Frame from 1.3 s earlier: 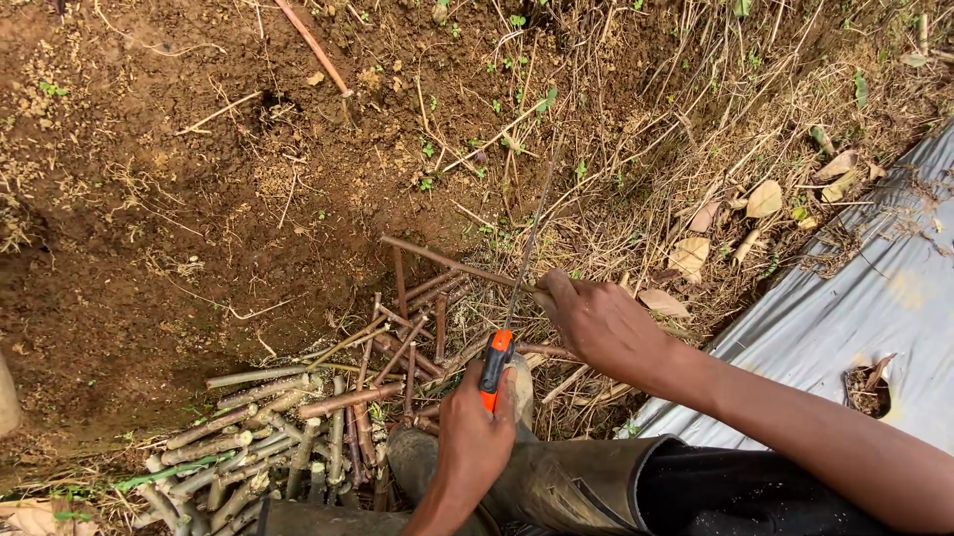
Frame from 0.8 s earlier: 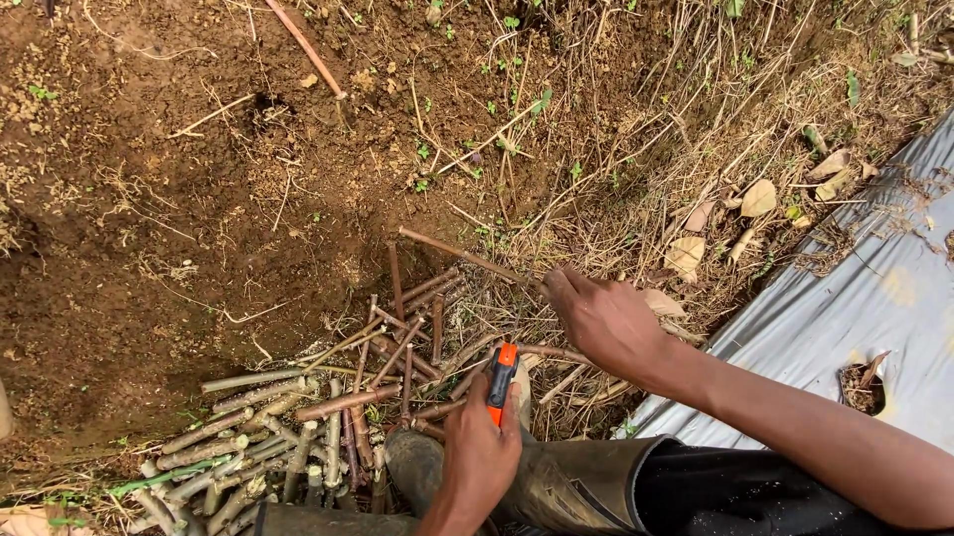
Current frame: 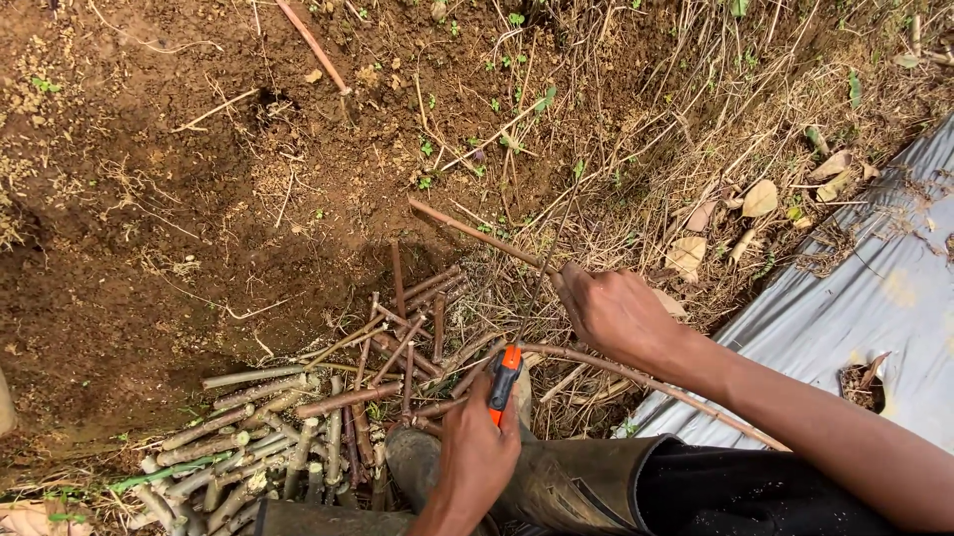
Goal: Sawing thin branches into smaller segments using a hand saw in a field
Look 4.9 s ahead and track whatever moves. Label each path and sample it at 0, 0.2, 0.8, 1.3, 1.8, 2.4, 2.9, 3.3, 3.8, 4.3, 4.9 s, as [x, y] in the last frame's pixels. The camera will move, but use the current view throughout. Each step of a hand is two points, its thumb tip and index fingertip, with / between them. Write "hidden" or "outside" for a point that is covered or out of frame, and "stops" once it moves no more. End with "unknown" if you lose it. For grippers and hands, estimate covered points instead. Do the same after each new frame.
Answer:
orange-handled hand saw: [516, 341] [508, 328] [468, 309] [371, 298] [399, 308] [346, 361] [327, 356] [473, 339] [485, 339] [510, 353] [508, 354]
short thin brown stick: [489, 240] [469, 258] [522, 309] [537, 270] hidden hidden hidden hidden hidden hidden hidden
long curved branch: [656, 386] [656, 386] [656, 386] [656, 386] [837, 451] [805, 369] [644, 255] [560, 238] [523, 227] [531, 234] [522, 226]
left hand: [511, 406]/[506, 389] [502, 389]/[501, 381] [464, 354]/[462, 352] [398, 348]/[395, 355] [419, 355]/[414, 358] [379, 403]/[379, 423] [364, 410]/[356, 401] [473, 394]/[459, 368] [486, 405]/[477, 391] [504, 416]/[484, 376] [493, 427]/[482, 388]
right hand: [555, 286]/[571, 301] [539, 296]/[556, 313] [528, 316]/[543, 321] [530, 285]/[521, 273] [597, 370]/[605, 362] [690, 322]/[704, 326] [619, 247]/[653, 249] [599, 255]/[622, 268] [575, 248]/[604, 280] [578, 257]/[617, 276] [567, 252]/[606, 263]

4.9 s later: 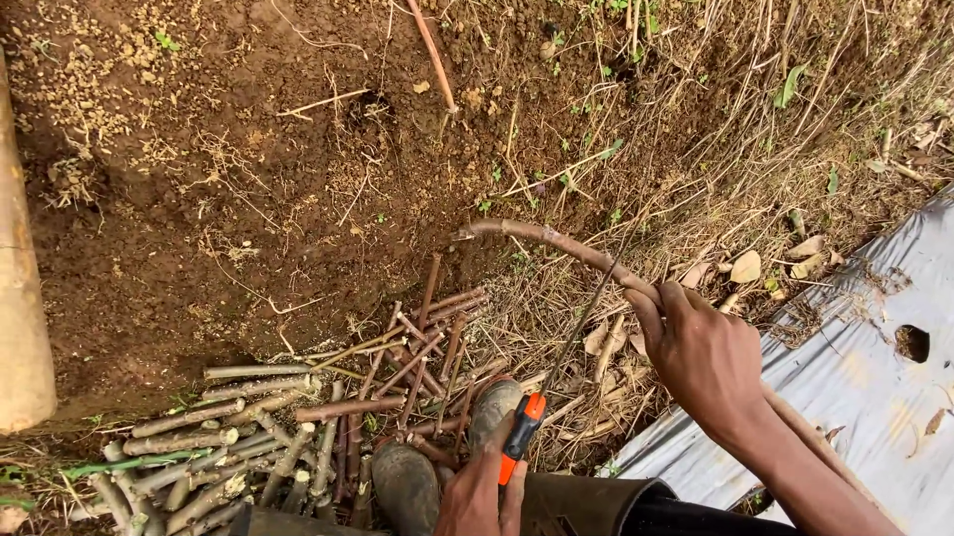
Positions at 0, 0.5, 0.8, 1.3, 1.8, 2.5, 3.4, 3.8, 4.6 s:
orange-handled hand saw: [541, 390] [526, 400] [522, 390] [487, 410] [485, 409] [475, 424] [480, 389] [521, 320] [520, 320]
long curved branch: [634, 281] [592, 287] [591, 282] [561, 304] [556, 304] [554, 299] [550, 310] [554, 313] [557, 309]
left hand: [520, 463]/[509, 421] [511, 465]/[494, 449] [491, 472]/[482, 426] [469, 476]/[450, 448] [464, 485]/[442, 458] [452, 472]/[440, 444] [463, 469]/[439, 450] [498, 412]/[484, 407] [493, 401]/[481, 392]
right hand: [631, 304]/[661, 319] [599, 306]/[623, 332] [595, 299]/[618, 321] [567, 320]/[588, 340] [561, 317]/[573, 335] [565, 320]/[576, 322] [566, 331]/[573, 318] [558, 329]/[571, 329] [559, 333]/[568, 335]

